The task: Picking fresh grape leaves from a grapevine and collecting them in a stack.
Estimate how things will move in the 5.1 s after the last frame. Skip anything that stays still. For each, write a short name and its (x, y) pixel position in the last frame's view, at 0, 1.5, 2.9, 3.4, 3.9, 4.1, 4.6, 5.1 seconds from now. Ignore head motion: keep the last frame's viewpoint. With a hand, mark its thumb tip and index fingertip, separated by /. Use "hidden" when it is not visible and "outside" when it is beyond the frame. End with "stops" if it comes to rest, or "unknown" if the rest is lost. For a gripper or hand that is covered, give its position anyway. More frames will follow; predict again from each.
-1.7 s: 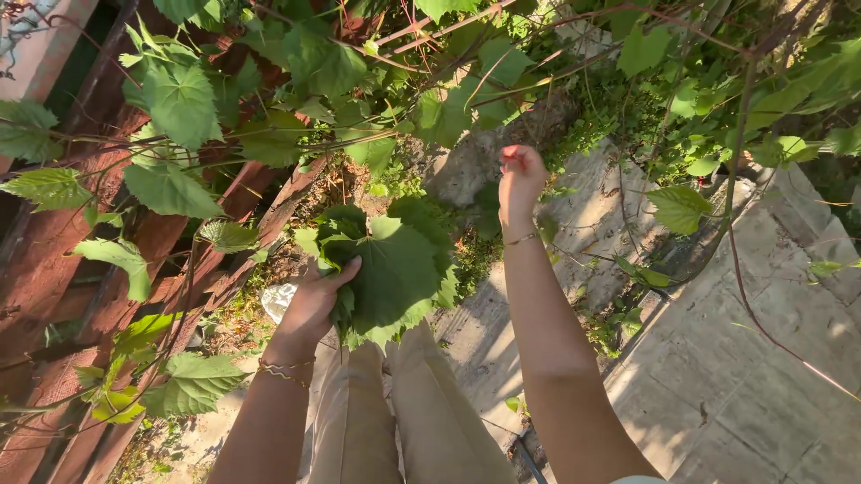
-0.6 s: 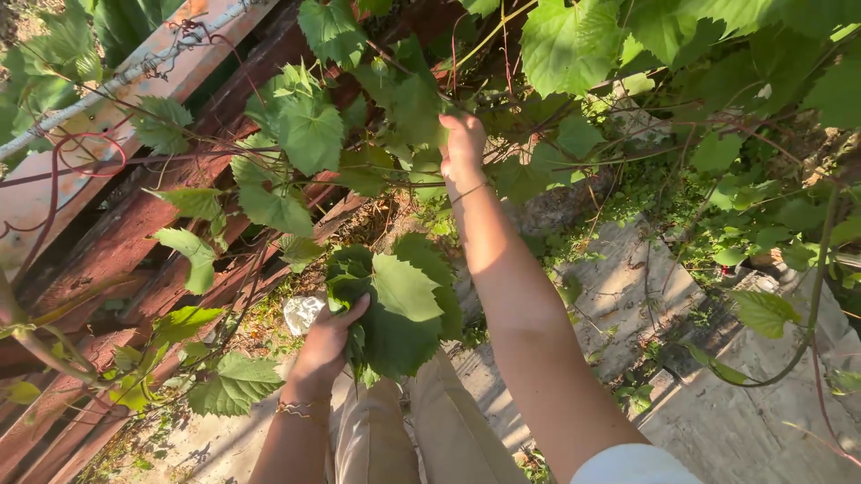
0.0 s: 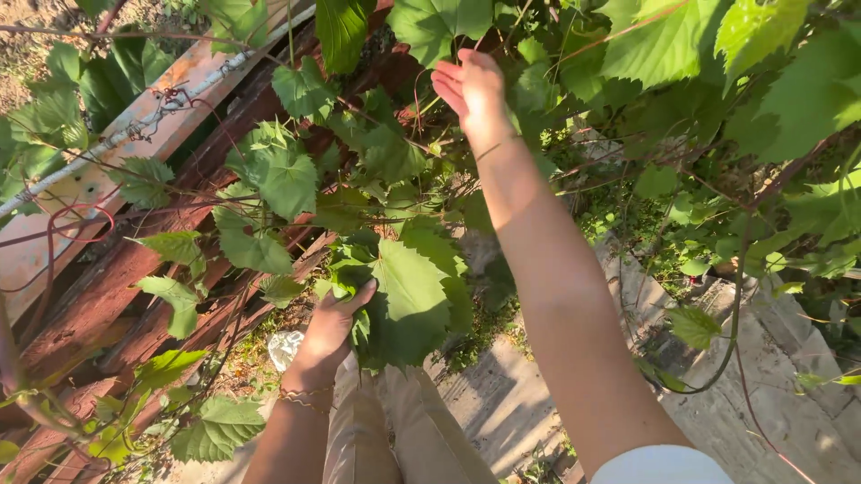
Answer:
stack of grape leaves: (400, 296) (379, 275) (347, 269) (335, 259) (332, 255) (328, 256) (360, 259) (403, 307)
green grape leaf: (439, 23) (428, 105) hidden hidden hidden hidden hidden hidden
green grape leaf: hidden hidden hidden hidden (376, 104) (377, 95) (414, 236) (372, 288)
left hand: (370, 287)/(372, 280) (347, 270)/(347, 257) (318, 256)/(314, 239) (306, 254)/(305, 240) (301, 252)/(301, 240) (300, 252)/(300, 239) (329, 245)/(337, 240) (366, 295)/(387, 263)
right hand: (468, 61)/(465, 48) (465, 78)/(469, 61) (307, 125)/(292, 96) (327, 58)/(313, 56) (303, 116)/(299, 116) (309, 108)/(299, 106) (456, 214)/(443, 185) (424, 273)/(420, 230)

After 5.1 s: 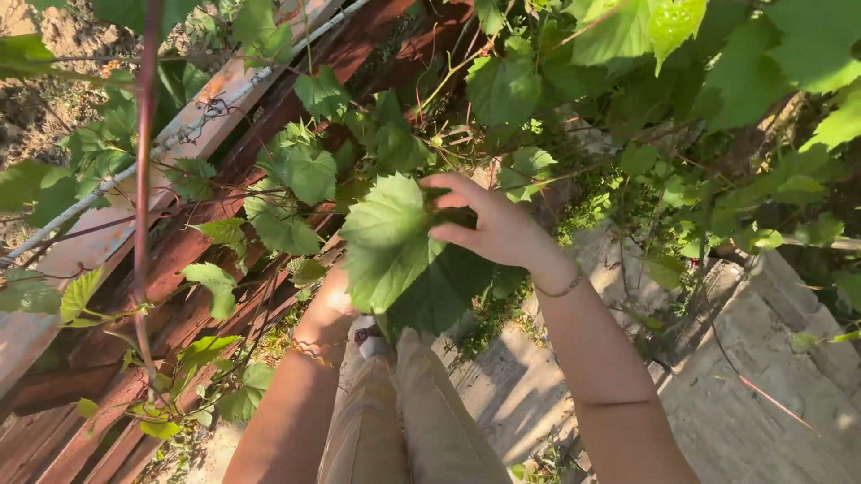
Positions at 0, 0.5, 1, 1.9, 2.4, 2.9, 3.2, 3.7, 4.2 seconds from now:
stack of grape leaves: (417, 269) (415, 267) (430, 275) (501, 279) (516, 271) (552, 284) (539, 298) stops
green grape leaf: (387, 239) (395, 256) hidden hidden hidden hidden hidden hidden hidden
small green grape leaf: hidden hidden hidden (841, 189) (841, 189) (841, 189) (841, 189) (714, 178) (724, 186)
left hand: (383, 257)/(400, 231) (374, 254)/(391, 234) (374, 248)/(390, 233) (465, 253)/(474, 244) (486, 254)/(490, 233) (529, 259)/(532, 248) (519, 268)/(518, 257) (520, 271)/(519, 262) (519, 272)/(521, 266)
right hand: (434, 223)/(427, 185) (468, 248)/(456, 230) (430, 304)/(441, 257) (507, 327)/(506, 296) (650, 296)/(644, 283) (674, 252)/(674, 239) (686, 157)/(687, 149) (638, 159)/(635, 160) (646, 156)/(641, 152)

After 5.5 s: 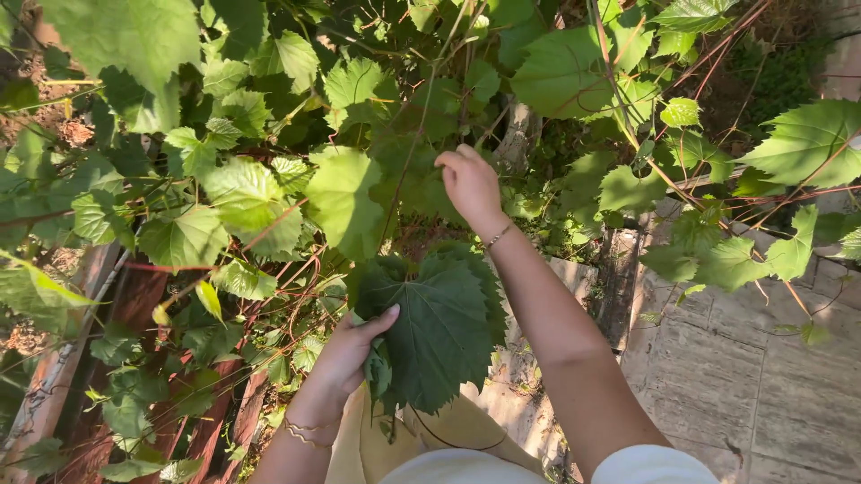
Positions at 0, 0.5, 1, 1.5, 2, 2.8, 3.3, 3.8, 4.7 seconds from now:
stack of grape leaves: (428, 323) (412, 260) (426, 290) (425, 296) (422, 297) (416, 288) (422, 273) (401, 266) (422, 256)
green grape leaf: (428, 181) (502, 303) (412, 281) (408, 277) (410, 296) hidden hidden hidden hidden
small green grape leaf: hidden (546, 395) (394, 443) (353, 483) (375, 375) (394, 392) hidden hidden hidden
round green grape leaf: (562, 74) (562, 74) (562, 74) (562, 74) (562, 74) (562, 74) (562, 74) (562, 74) (529, 87)
left hand: (392, 309)/(398, 299) (373, 249)/(376, 231) (394, 273)/(415, 258) (383, 275)/(413, 265) (379, 276)/(410, 268) (383, 288)/(409, 278) (375, 287)/(398, 274) (378, 272)/(388, 255) (390, 251)/(394, 244)
right hand: (451, 166)/(442, 161) (546, 234)/(536, 220) (450, 253)/(444, 212) (445, 245)/(452, 216) (439, 271)/(450, 231) (442, 254)/(472, 221) (423, 277)/(418, 252) (402, 294)/(410, 244) (555, 91)/(540, 79)

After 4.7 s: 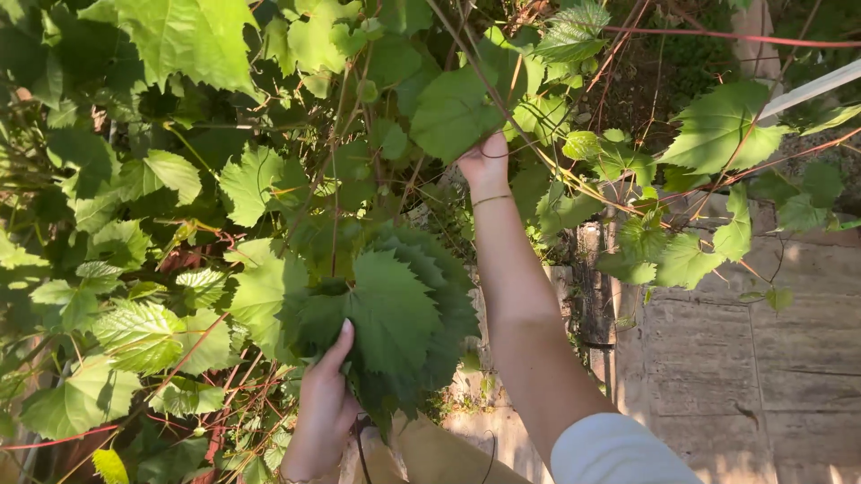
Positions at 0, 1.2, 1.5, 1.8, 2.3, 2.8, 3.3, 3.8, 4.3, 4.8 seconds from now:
stack of grape leaves: (383, 320) (356, 309) (375, 304) (433, 329) (464, 371) (468, 379) (456, 373) (413, 353) (411, 322) (472, 311)
round green grape leaf: (455, 114) (475, 149) (535, 243) (545, 409) (523, 432) (495, 395) hidden hidden hidden hidden
left hand: (345, 327)/(352, 312) (325, 320)/(328, 304) (342, 309)/(342, 292) (407, 322)/(410, 306) (425, 358)/(439, 340) (425, 361)/(439, 343) (409, 358)/(434, 349) (377, 354)/(380, 330) (383, 343)/(374, 319) (453, 332)/(442, 314)
right hand: (489, 105)/(471, 96) (501, 157)/(504, 148) (526, 224)/(521, 217) (515, 319)/(506, 308) (621, 341)/(525, 304) (513, 355)/(511, 319) (477, 377)/(474, 361) (404, 450)/(397, 380) (547, 439)/(543, 425) (603, 367)/(596, 361)

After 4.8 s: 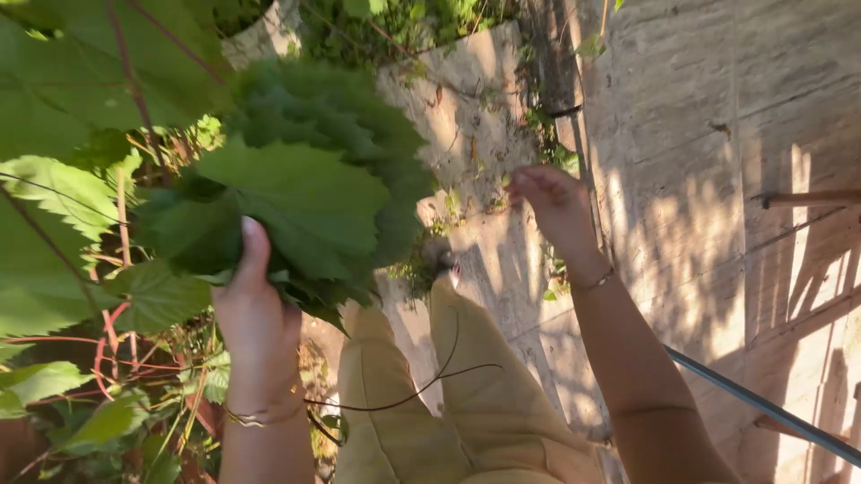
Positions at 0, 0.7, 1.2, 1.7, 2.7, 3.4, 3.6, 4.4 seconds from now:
stack of grape leaves: (289, 188) (269, 182) (292, 186) (354, 229) (380, 204) (401, 189) (418, 179) (407, 141)
green grape leaf: hidden hidden hidden hidden outside (486, 4) (484, 11) outside
left hand: (259, 231)/(250, 207) (250, 227)/(248, 205) (265, 237)/(259, 204) (305, 261)/(309, 245) (348, 222)/(351, 211) (366, 200)/(366, 187) (380, 190)/(382, 179) (376, 153)/(374, 140)
right hand: (521, 185)/(513, 180) (462, 234)/(460, 235) (467, 263)/(465, 266) (504, 144)/(504, 133) outside outside outside outside

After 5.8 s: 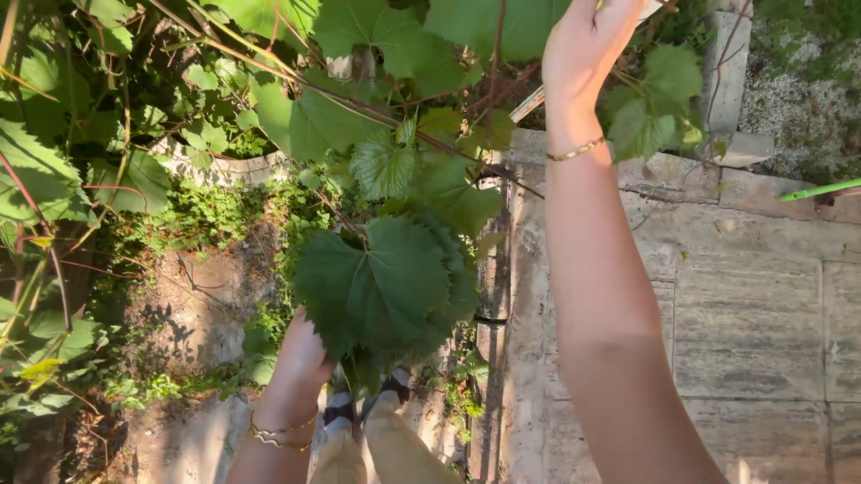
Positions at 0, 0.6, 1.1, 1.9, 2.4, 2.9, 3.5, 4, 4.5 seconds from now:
stack of grape leaves: (383, 289) (383, 297) (378, 300) (385, 292) (451, 387) (488, 441) outside outside outside
large green grape leaf: (495, 23) (479, 35) (476, 41) (524, 181) (450, 383) hidden hidden hidden hidden
left hand: (334, 298)/(347, 285) (333, 305)/(346, 288) (320, 308)/(334, 293) (334, 287)/(352, 274) (412, 372)/(419, 342) (410, 459)/(439, 443) outside outside outside

